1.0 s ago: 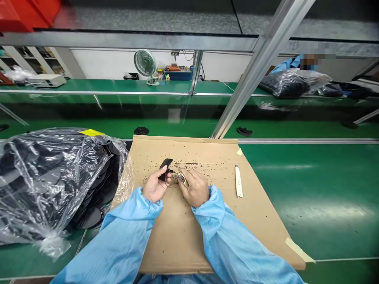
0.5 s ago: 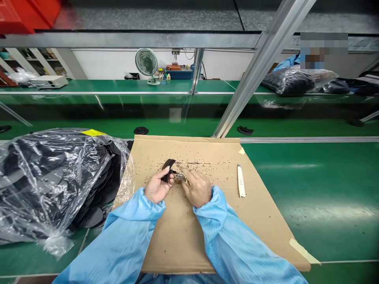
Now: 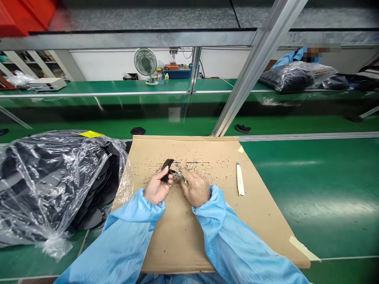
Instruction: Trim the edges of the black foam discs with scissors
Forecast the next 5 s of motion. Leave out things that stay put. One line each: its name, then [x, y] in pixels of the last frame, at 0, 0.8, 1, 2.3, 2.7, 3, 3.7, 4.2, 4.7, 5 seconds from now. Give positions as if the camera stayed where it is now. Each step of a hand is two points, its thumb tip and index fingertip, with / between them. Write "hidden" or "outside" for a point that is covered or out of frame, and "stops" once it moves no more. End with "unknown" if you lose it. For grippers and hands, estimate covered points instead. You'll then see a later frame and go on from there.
cutting pliers with cream handles: [182, 178] [180, 182] [178, 185] [194, 177] [182, 168] [124, 160] [148, 155] [198, 175] [192, 173] [193, 173]
curved black plastic piece with stem: [167, 168] [164, 174] [165, 176] [159, 171] [162, 160] [160, 161] [158, 162] [162, 167] [165, 170] [165, 170]
black oval foam disc: hidden hidden hidden hidden hidden hidden [132, 156] [186, 165] [177, 174] [177, 171]
left hand: [168, 169]/[169, 167] [167, 167]/[167, 163] [169, 168]/[170, 165] [162, 166]/[164, 162] [161, 162]/[161, 163] unknown
right hand: [183, 178]/[178, 170] [177, 182]/[177, 171] [174, 185]/[174, 173] [193, 166]/[182, 171] [166, 175]/[171, 169] [116, 167]/[119, 165] [132, 151]/[141, 148] [188, 168]/[193, 161] [184, 171]/[183, 164] [183, 171]/[184, 173]

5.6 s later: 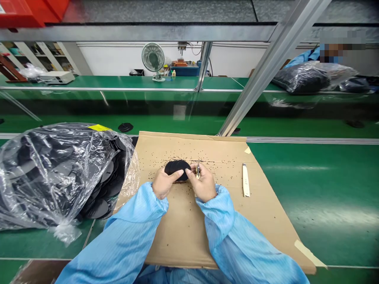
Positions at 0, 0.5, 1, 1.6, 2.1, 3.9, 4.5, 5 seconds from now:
cutting pliers with cream handles: [198, 172] [198, 173] [194, 178] [194, 175] [192, 131] hidden [195, 175] [199, 172]
curved black plastic piece with stem: [175, 173] [177, 175] [180, 171] [177, 169] [180, 137] [161, 128] stops
black oval foam disc: [178, 169] [178, 171] [178, 169] [176, 167] [179, 136] [161, 128] stops
curved black plastic piece with stem: [236, 130] [236, 130] hidden hidden hidden hidden [180, 162] [180, 163]
left hand: [183, 171]/[183, 164] [184, 175]/[184, 170] [179, 169]/[181, 168] [179, 167]/[177, 161] [173, 160]/[170, 158] [175, 163]/[176, 163] [175, 165]/[175, 163] [177, 167]/[175, 164]
right hand: [187, 169]/[189, 169] [184, 173]/[189, 168] [186, 174]/[182, 173] [186, 172]/[185, 165] [187, 133]/[189, 136] unknown

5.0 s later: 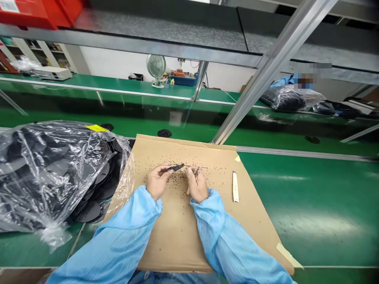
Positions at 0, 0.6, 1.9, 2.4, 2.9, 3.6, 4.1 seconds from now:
cutting pliers with cream handles: [194, 177] [189, 182] [185, 178] [185, 176] [177, 185] [176, 187] [186, 175]
curved black plastic piece with stem: [175, 168] [173, 175] [166, 169] [165, 164] [163, 177] [166, 179] [162, 175]
left hand: [173, 171]/[171, 168] [171, 167]/[178, 171] [170, 166]/[167, 163] [165, 163]/[162, 161] [167, 169]/[169, 164] [170, 171]/[173, 168] [167, 168]/[169, 164]
right hand: [188, 169]/[187, 172] [181, 177]/[180, 175] [187, 181]/[180, 170] [183, 179]/[182, 167] [176, 188]/[172, 175] [180, 192]/[171, 180] [182, 181]/[175, 175]

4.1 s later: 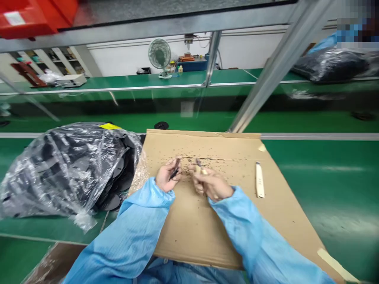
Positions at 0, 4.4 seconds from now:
curved black plastic piece with stem: [175, 169] [184, 170]
left hand: [180, 161]/[182, 157] [191, 169]/[191, 161]
right hand: [197, 174]/[189, 169] [193, 166]/[195, 162]

